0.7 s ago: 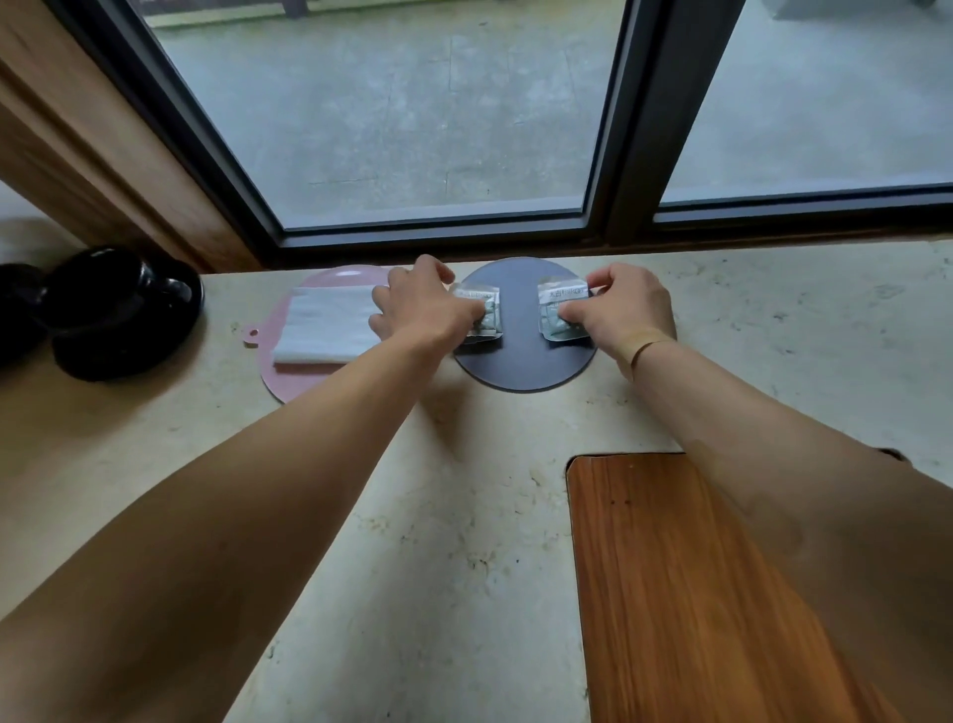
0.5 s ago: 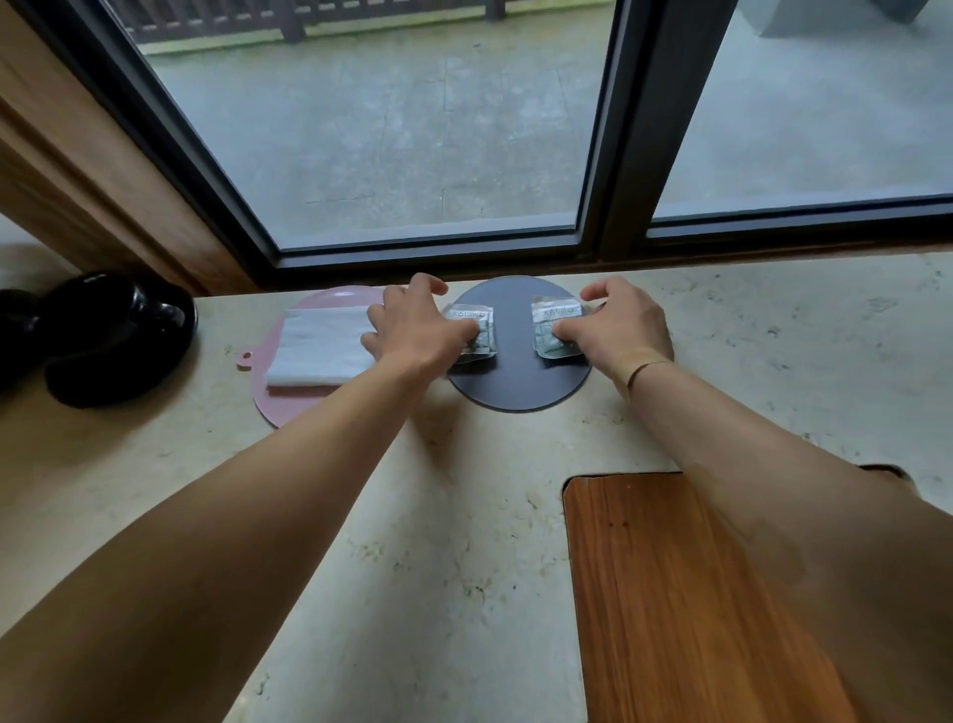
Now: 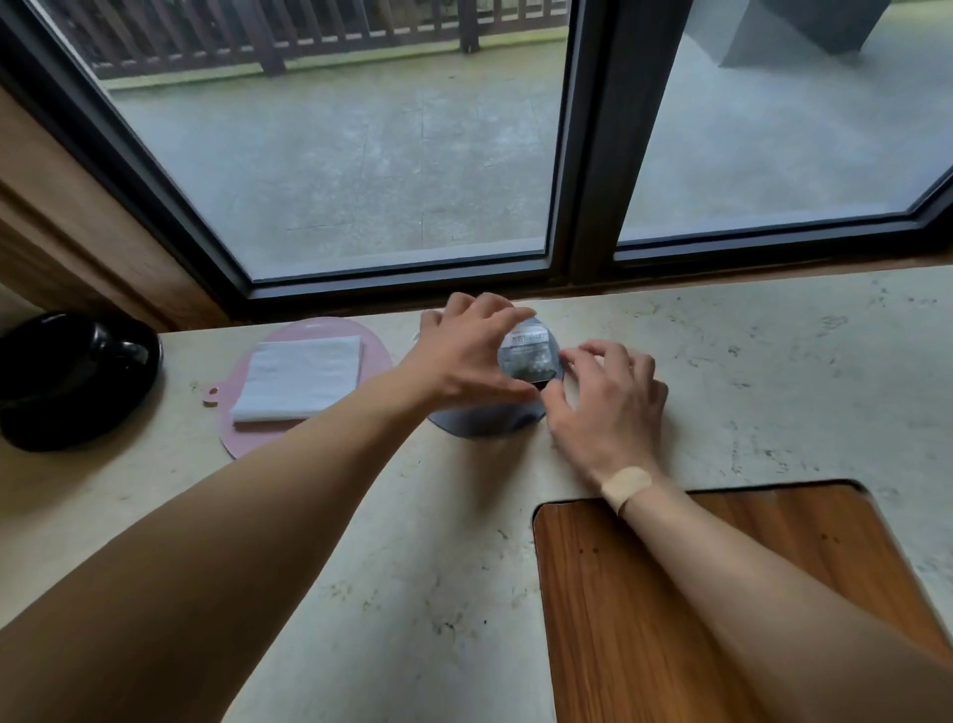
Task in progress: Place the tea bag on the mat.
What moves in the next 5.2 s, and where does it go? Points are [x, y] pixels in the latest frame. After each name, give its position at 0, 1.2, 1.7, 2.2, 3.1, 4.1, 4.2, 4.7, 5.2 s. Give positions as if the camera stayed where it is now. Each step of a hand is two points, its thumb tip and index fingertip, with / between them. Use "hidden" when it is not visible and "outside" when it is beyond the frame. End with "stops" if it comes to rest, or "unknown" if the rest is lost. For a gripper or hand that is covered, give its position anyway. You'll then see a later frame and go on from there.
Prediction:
left hand: [540, 382]/[533, 305] [530, 381]/[530, 313] [532, 375]/[535, 313] [532, 375]/[532, 317] [536, 376]/[522, 322] [537, 380]/[525, 321] [536, 380]/[524, 321] [536, 380]/[524, 321] [445, 379]/[443, 298]
right hand: [553, 380]/[565, 353] [548, 400]/[560, 356] [552, 397]/[561, 356] [553, 397]/[561, 356] [557, 395]/[561, 364] [560, 393]/[562, 366] [559, 394]/[562, 366] [558, 394]/[561, 366] [564, 388]/[570, 353]

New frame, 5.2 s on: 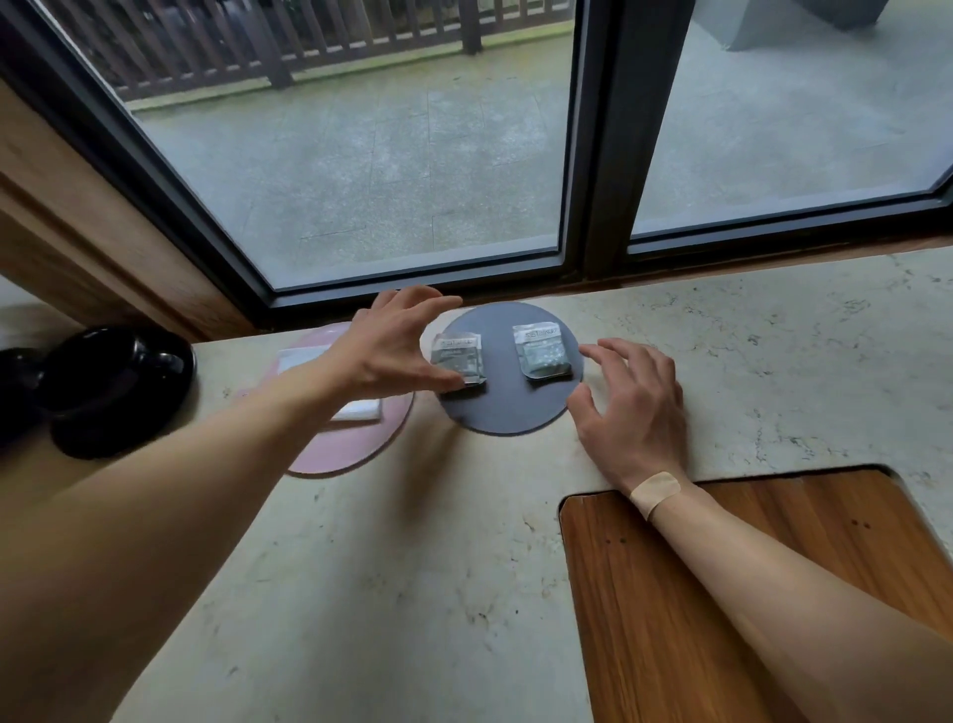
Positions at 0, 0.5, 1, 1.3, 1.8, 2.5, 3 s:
left hand: [466, 377]/[460, 298] [457, 397]/[450, 320] [464, 387]/[459, 325] stops
right hand: [583, 382]/[587, 347] [463, 419]/[494, 361] [470, 414]/[493, 361] stops

